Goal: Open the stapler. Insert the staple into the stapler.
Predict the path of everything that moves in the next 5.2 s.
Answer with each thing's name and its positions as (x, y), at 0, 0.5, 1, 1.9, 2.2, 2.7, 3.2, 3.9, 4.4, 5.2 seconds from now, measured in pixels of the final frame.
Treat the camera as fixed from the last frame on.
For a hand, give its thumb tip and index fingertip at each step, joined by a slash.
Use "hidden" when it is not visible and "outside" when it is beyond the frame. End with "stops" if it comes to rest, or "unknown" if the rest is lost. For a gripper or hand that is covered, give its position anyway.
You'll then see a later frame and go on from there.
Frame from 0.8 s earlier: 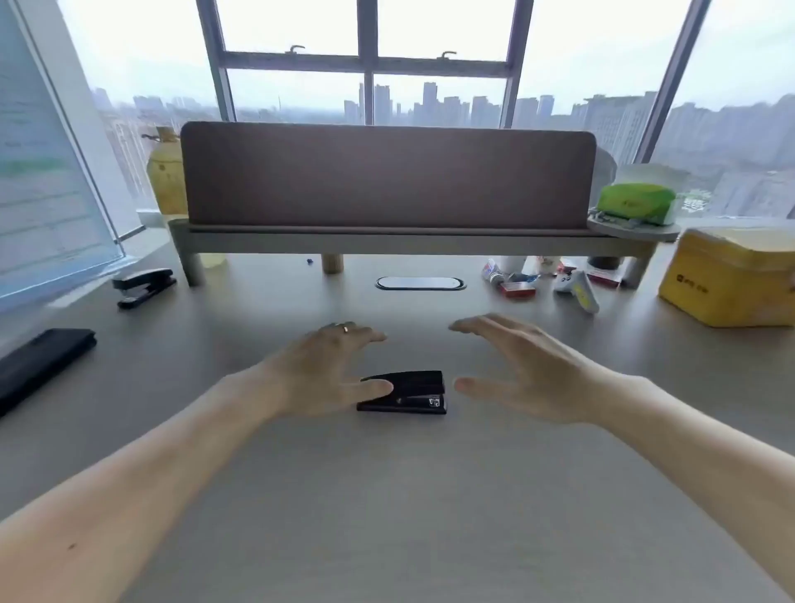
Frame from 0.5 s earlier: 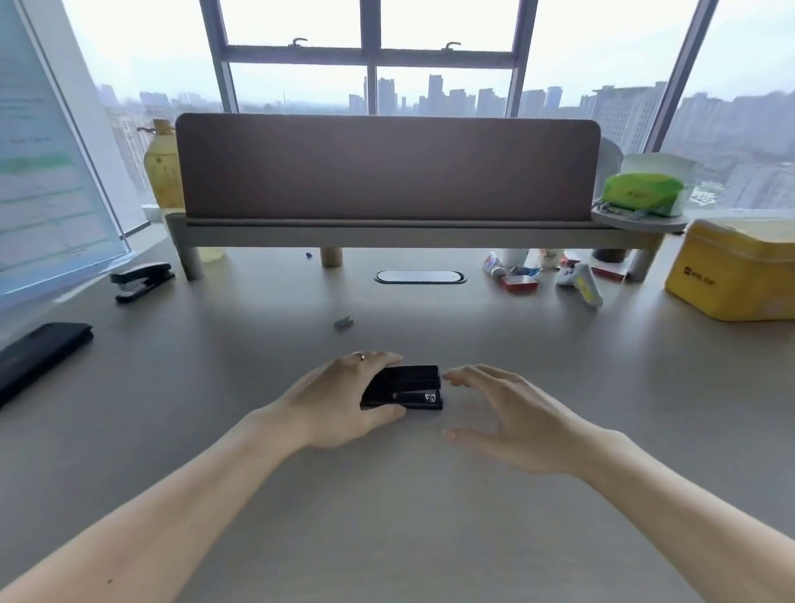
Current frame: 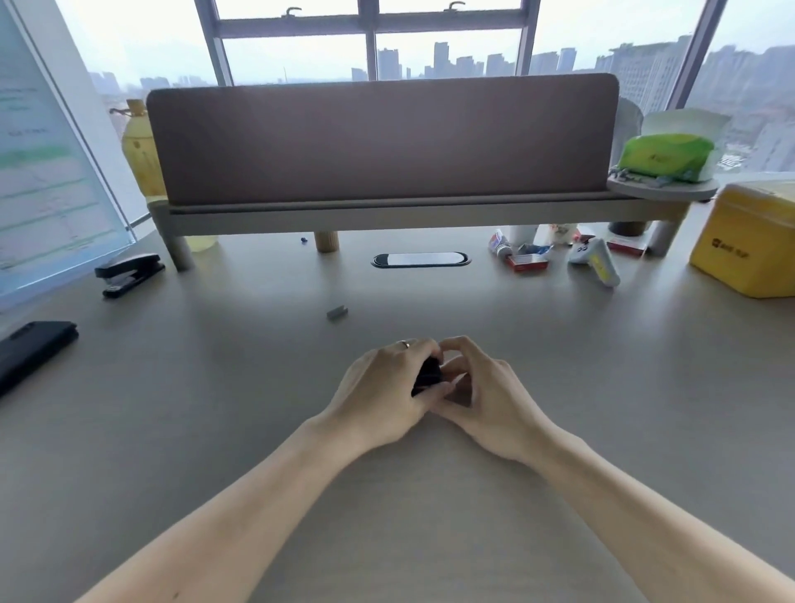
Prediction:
black stapler: (425, 375) (375, 385) (370, 388) (370, 383) (370, 383) (370, 383) (370, 383) (389, 390) (395, 391) (395, 387)
small silver staple strip: (337, 313) (337, 313) (337, 313) (337, 313) (345, 309) (399, 335) (401, 342) (406, 370) (410, 370) hidden
left hand: (451, 383)/(441, 362) (285, 318)/(306, 322) (318, 375)/(322, 367) (344, 319)/(330, 299) (338, 311)/(341, 305) (398, 339)/(404, 325) (396, 324)/(391, 334) (401, 374)/(404, 372) (402, 374)/(405, 373) (387, 389)/(377, 382)
right hand: (431, 400)/(430, 359) (425, 403)/(430, 366) (427, 403)/(429, 365) (440, 354)/(430, 343) (431, 350)/(426, 341) (409, 324)/(408, 329) (416, 344)/(418, 344) (423, 391)/(423, 367) (425, 392)/(425, 378) (424, 391)/(426, 376)

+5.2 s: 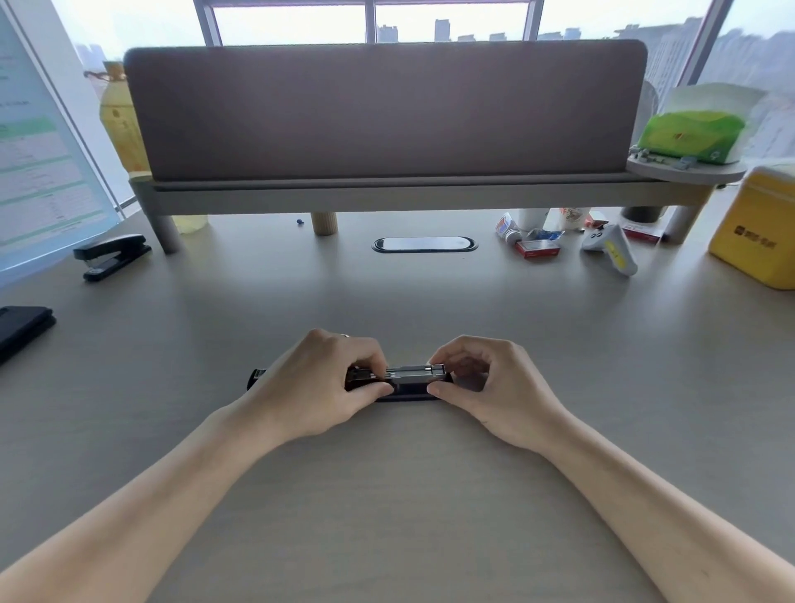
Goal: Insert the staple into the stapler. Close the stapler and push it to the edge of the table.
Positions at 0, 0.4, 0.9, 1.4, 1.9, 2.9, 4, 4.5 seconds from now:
black stapler: (402, 384) (405, 383) (379, 384) (381, 378) (412, 373) (425, 376) (378, 302) (368, 266)
left hand: (393, 385)/(381, 377) (403, 386)/(398, 376) (326, 400)/(337, 380) (364, 363)/(364, 315) (425, 378)/(425, 365) (440, 322)/(394, 374) (364, 321)/(343, 312) (360, 280)/(342, 275)
right hand: (432, 387)/(434, 371) (433, 387)/(434, 372) (432, 388)/(436, 379) (430, 388)/(435, 380) (433, 388)/(433, 352) (433, 388)/(435, 340) (430, 391)/(438, 328) (426, 374)/(426, 317)

